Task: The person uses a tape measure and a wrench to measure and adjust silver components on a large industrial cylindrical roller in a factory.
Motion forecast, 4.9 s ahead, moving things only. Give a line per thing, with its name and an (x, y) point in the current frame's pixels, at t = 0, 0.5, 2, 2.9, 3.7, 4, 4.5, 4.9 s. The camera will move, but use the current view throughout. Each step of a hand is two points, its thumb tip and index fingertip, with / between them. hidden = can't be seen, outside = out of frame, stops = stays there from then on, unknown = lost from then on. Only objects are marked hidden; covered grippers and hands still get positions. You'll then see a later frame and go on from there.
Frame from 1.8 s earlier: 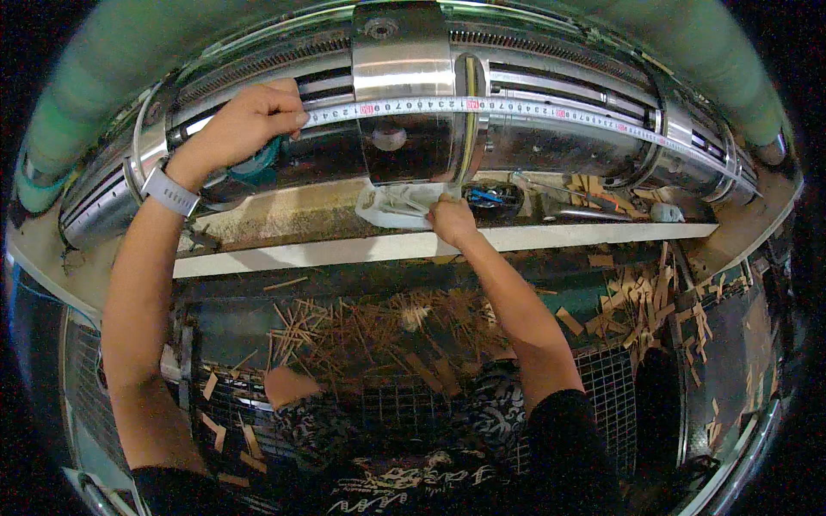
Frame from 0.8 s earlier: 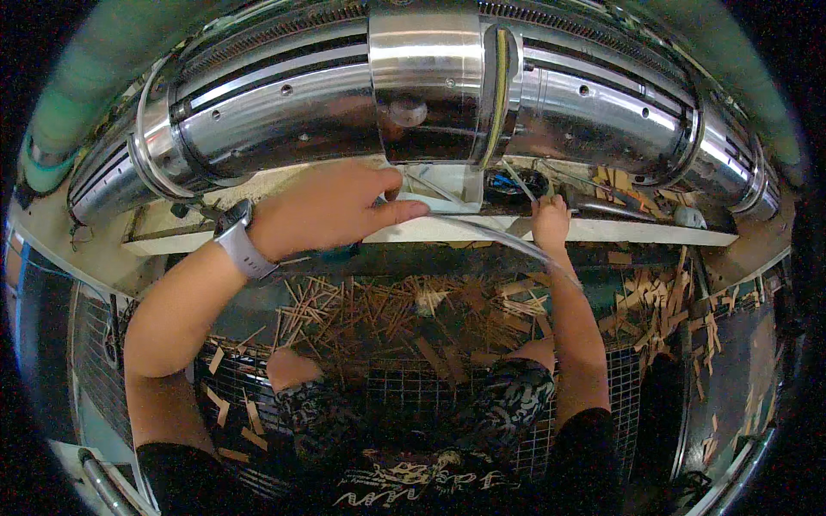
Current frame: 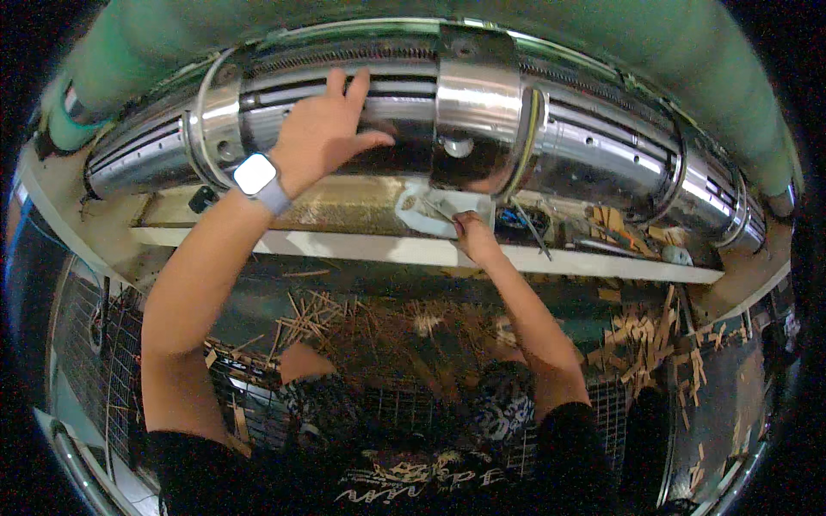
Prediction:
shiny silver hex wrench: (443, 214) (434, 212) (477, 185) (473, 233) (474, 206) (467, 207) stops
left hand: (383, 136)/(366, 73) (371, 144)/(357, 78) (480, 202)/(468, 186) (372, 134)/(363, 97) (341, 130)/(319, 91) stops
right hand: (461, 230)/(459, 224) (448, 218)/(452, 216) (467, 203)/(471, 191) (478, 233)/(475, 245) (473, 204)/(472, 221) (469, 209)/(459, 226) stops

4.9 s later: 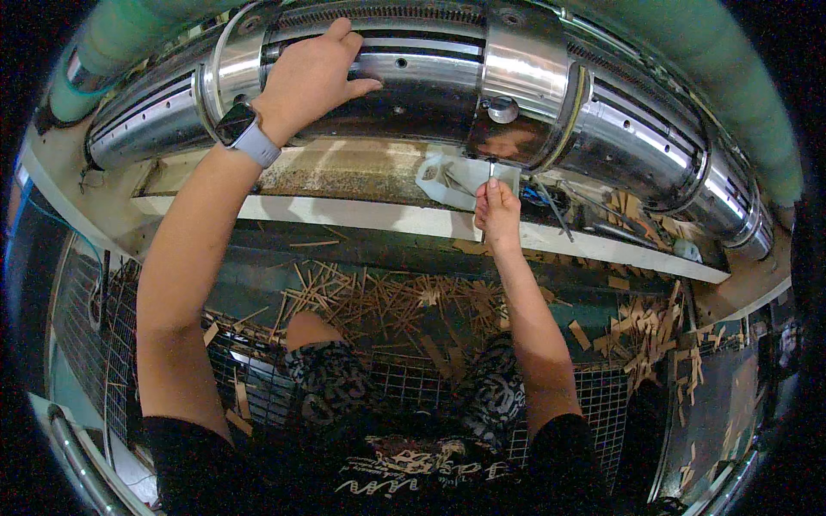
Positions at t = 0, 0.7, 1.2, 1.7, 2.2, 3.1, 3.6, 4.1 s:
shiny silver hex wrench: (492, 179) (430, 159) (454, 205) (505, 183) (494, 185) (503, 181) (498, 188) (490, 187)
left hand: (370, 82)/(352, 43) (379, 106)/(362, 59) (375, 97)/(360, 48) (373, 95)/(361, 44) (372, 91)/(364, 34) (366, 85)/(359, 32) (358, 89)/(362, 29) (368, 93)/(365, 39)
right hand: (494, 180)/(481, 196) (434, 153)/(431, 166) (457, 218)/(454, 223) (508, 192)/(510, 199) (496, 197)/(499, 208) (506, 188)/(512, 210) (504, 195)/(499, 225) (500, 194)/(493, 219)

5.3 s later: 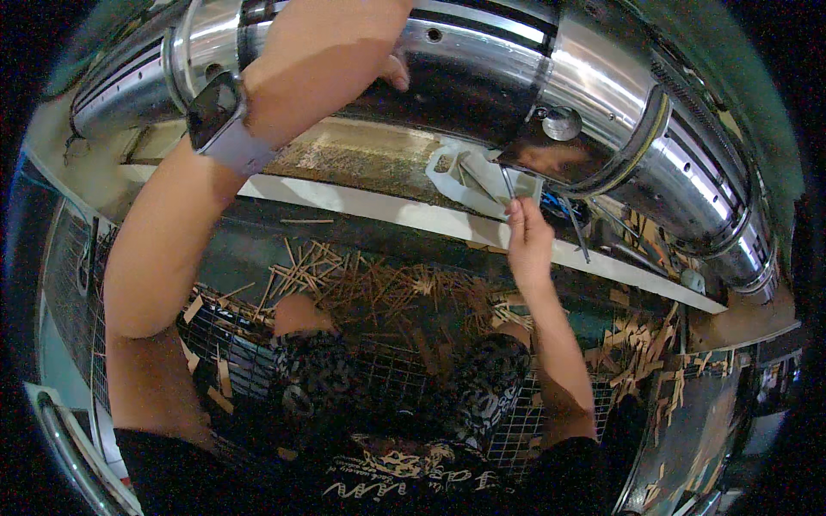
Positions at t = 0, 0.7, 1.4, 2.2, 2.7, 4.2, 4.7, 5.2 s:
shiny silver hex wrench: (510, 188) (462, 204) (554, 205) (528, 201) (517, 195) (519, 182) (505, 188) (497, 191)
left hand: (398, 69)/(380, 13) (399, 63)/(387, 1) (405, 66)/(380, 11) (534, 243)/(500, 205) (538, 221)/(498, 211) (409, 71)/(362, 4) (404, 71)/(362, 0) (388, 66)/outside
right hand: (514, 204)/(514, 211) (465, 225)/(457, 224) (524, 184)/(527, 176) (513, 181)/(514, 165) (504, 181)/(511, 165) (526, 194)/(529, 198) (503, 201)/(493, 215) (484, 195)/(466, 215)

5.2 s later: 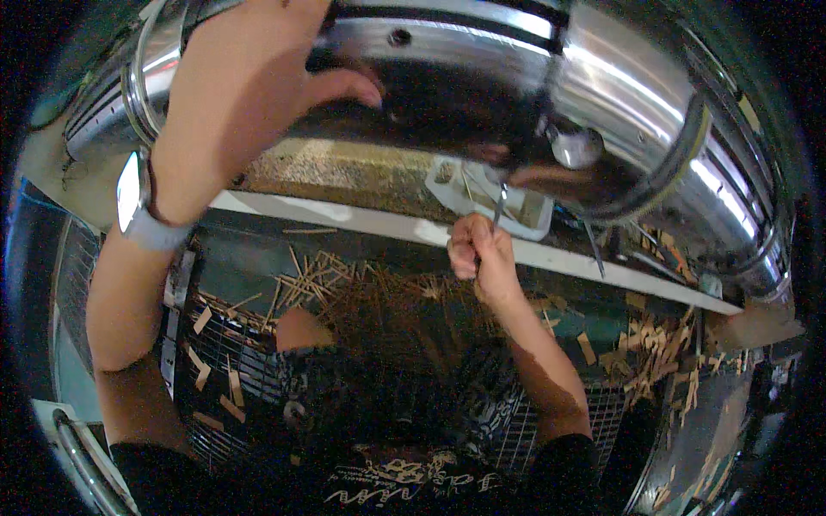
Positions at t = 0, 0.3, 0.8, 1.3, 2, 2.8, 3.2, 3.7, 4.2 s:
shiny silver hex wrench: (498, 210) (471, 198) (513, 218) (532, 201) (530, 210) (526, 194) (525, 312) (541, 357) (654, 319)
left hand: (351, 83)/outside (361, 91)/(331, 8) (367, 85)/(321, 3) (367, 93)/(303, 20) (339, 76)/(294, 2) (360, 76)/outside (476, 389)/(501, 277) (526, 421)/(579, 316) (544, 322)/(531, 320)
right hand: (483, 217)/(465, 238) (470, 201)/(447, 219) (507, 240)/(494, 248) (539, 215)/(533, 230) (542, 218)/(532, 247) (526, 206)/(521, 227) (496, 336)/(482, 330) (509, 393)/(509, 367) (680, 295)/(669, 287)

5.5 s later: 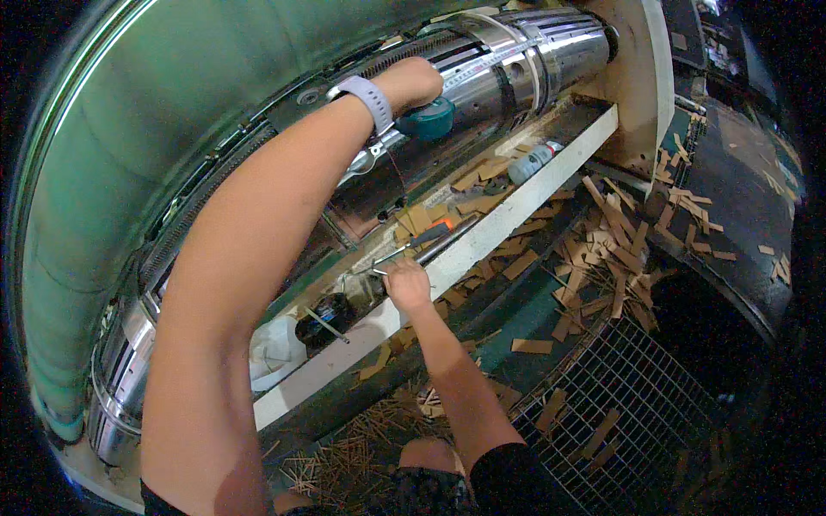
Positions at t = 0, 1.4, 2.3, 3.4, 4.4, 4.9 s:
teal tape measure: (426, 120) (415, 118) (265, 227) (264, 224) (261, 223) (254, 229)
left hand: (426, 91)/(420, 92) (425, 80)/(407, 83) (291, 167)/(288, 181) (283, 182)/(285, 191) (281, 181)/(283, 192) (290, 171)/(284, 189)

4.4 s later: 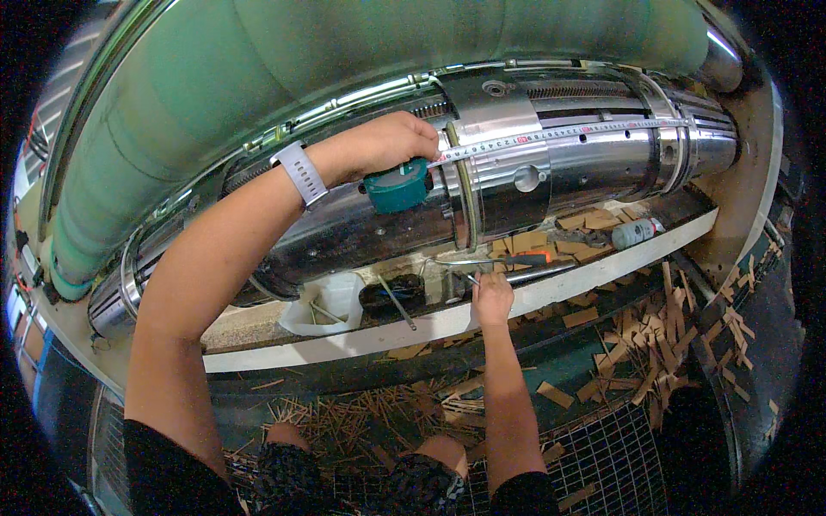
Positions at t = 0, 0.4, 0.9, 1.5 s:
teal tape measure: (396, 186) (392, 191) (349, 251) hidden
shiny silver hex wrench: (472, 279) (472, 279) (478, 279) (510, 276)
left hand: (435, 154)/(431, 166) (456, 152)/(440, 165) (413, 210)/(395, 225) (358, 336)/(358, 331)
right hand: (476, 277)/(483, 284) (476, 279)/(483, 284) (479, 279)/(486, 282) (510, 287)/(510, 278)

